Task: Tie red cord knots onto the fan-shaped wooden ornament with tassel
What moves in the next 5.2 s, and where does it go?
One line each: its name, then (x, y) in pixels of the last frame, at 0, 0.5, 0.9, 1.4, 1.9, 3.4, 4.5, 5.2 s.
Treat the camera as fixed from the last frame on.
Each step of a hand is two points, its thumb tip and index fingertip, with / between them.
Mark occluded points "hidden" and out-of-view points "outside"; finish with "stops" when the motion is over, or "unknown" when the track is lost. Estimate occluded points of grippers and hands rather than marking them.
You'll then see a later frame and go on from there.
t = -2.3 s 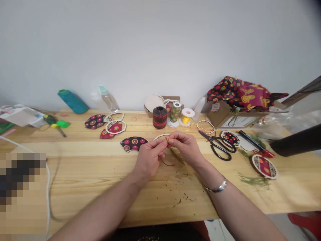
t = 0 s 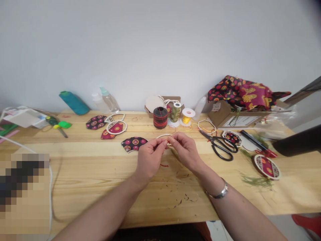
left hand: (167, 142)/(169, 143) (169, 145)/(173, 145) (172, 147)/(175, 146) (169, 143)/(171, 145) (166, 139)/(167, 140) (169, 142)/(170, 140) (169, 143)/(170, 141) (169, 144)/(171, 143)
right hand: (170, 137)/(171, 145) (171, 140)/(171, 142) (176, 132)/(172, 139) (169, 140)/(169, 143) (167, 140)/(168, 140) (168, 139)/(169, 142) (169, 140)/(169, 138) (169, 142)/(170, 141)

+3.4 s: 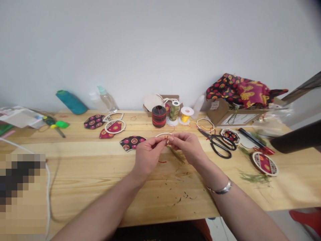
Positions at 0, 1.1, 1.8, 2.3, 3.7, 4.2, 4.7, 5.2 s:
red cord: (166, 140) (167, 140) (167, 141) (160, 162) (164, 147) (162, 150) (167, 144) (155, 154)
left hand: (167, 141)/(168, 138) (167, 141)/(169, 139) (168, 142)/(170, 141) (175, 155)/(174, 158) (169, 143)/(171, 145) (169, 142)/(169, 142) (169, 142)/(169, 140) (164, 138)/(163, 138)
right hand: (167, 137)/(168, 140) (168, 139)/(168, 136) (168, 141)/(169, 139) (173, 155)/(167, 141) (168, 140)/(171, 142) (166, 138)/(168, 141) (165, 138)/(167, 141) (227, 148)/(220, 143)

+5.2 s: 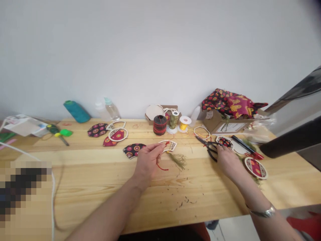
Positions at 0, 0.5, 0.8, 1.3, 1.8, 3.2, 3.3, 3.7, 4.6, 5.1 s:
red cord: (160, 159) (160, 157) (159, 153) (156, 152) (152, 154) (150, 154) (151, 156) (158, 153) stops
black scissors: (211, 147) (213, 153) (214, 160) (220, 161) stops
thin metal needle: hidden hidden (193, 145) (191, 148) (166, 137) hidden hidden (165, 142) (167, 148) hidden
left hand: (167, 145)/(166, 145) (166, 143)/(164, 145) (164, 141)/(162, 143) (162, 139)/(159, 142) (154, 140)/(151, 145) (153, 143)/(152, 146) (154, 143)/(154, 146) (162, 142)/(162, 142) (167, 147)/(167, 146) (164, 146)/(164, 147)
right hand: (222, 154)/(217, 149) (219, 160)/(216, 153) (214, 162)/(215, 160) (196, 154)/(194, 155) (169, 141)/(167, 142) unknown

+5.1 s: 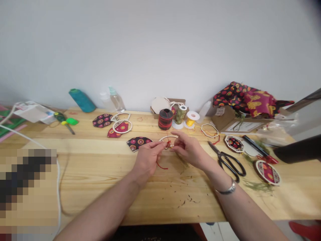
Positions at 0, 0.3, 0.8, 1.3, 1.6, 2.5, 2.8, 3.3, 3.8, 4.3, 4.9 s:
red cord: (165, 150) (164, 148) (166, 144) (168, 145) (170, 149) (165, 148) (167, 145) (167, 156) (165, 153) stops
left hand: (170, 142)/(169, 143) (168, 142)/(167, 142) (168, 142)/(169, 140) (169, 144)/(169, 143) (172, 149)/(173, 151) (168, 141)/(168, 144) (167, 144)/(168, 143) (174, 148)/(175, 150) (170, 144)/(170, 146) stops
right hand: (173, 147)/(170, 135) (174, 144)/(171, 146) (176, 143)/(174, 147) (173, 145)/(172, 148) (174, 145)/(172, 148) (170, 146)/(166, 148) (173, 149)/(168, 150) (173, 143)/(172, 145) (171, 146)/(168, 143) (170, 144)/(170, 143) (169, 145)/(171, 144)

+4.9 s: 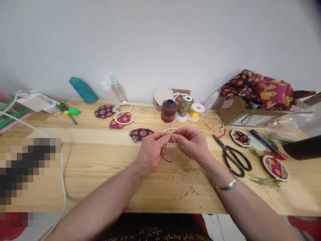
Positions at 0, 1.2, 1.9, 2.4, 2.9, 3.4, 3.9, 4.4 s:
red cord: (167, 144) (175, 137) (174, 138) (170, 134) (168, 133) (168, 135) (171, 140) (171, 135)
left hand: (173, 135)/(174, 136) (174, 138)/(176, 132) (173, 137)/(176, 133) (169, 135)/(172, 136) (168, 134)/(169, 135) (166, 133)/(168, 137) (175, 140)/(177, 144) (170, 134)/(172, 137)
right hand: (172, 136)/(174, 135) (174, 132)/(175, 136) (175, 133)/(174, 136) (171, 136)/(170, 135) (171, 139)/(168, 142) (172, 139)/(168, 142) (177, 142)/(173, 145) (174, 138)/(169, 140)

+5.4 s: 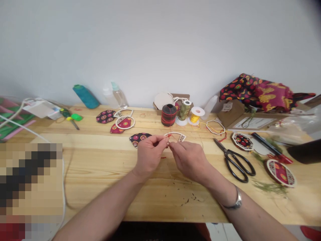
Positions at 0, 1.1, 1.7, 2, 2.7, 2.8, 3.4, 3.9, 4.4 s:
red cord: (168, 141) (168, 156) (168, 147) (169, 143) (166, 157) (166, 157) (167, 164) (176, 142) (176, 143)
left hand: (168, 138)/(169, 140) (174, 144)/(174, 148) (171, 139)/(171, 143) (170, 139)/(169, 145) (177, 143)/(174, 149) (176, 143)/(173, 149) (177, 145)/(178, 150) (174, 146)/(180, 143) (173, 146)/(179, 144)
right hand: (175, 148)/(172, 151) (174, 146)/(172, 138) (169, 144)/(168, 144) (176, 144)/(173, 146) (176, 142)/(175, 140) (176, 143)/(175, 140) (175, 141)/(178, 144) stops

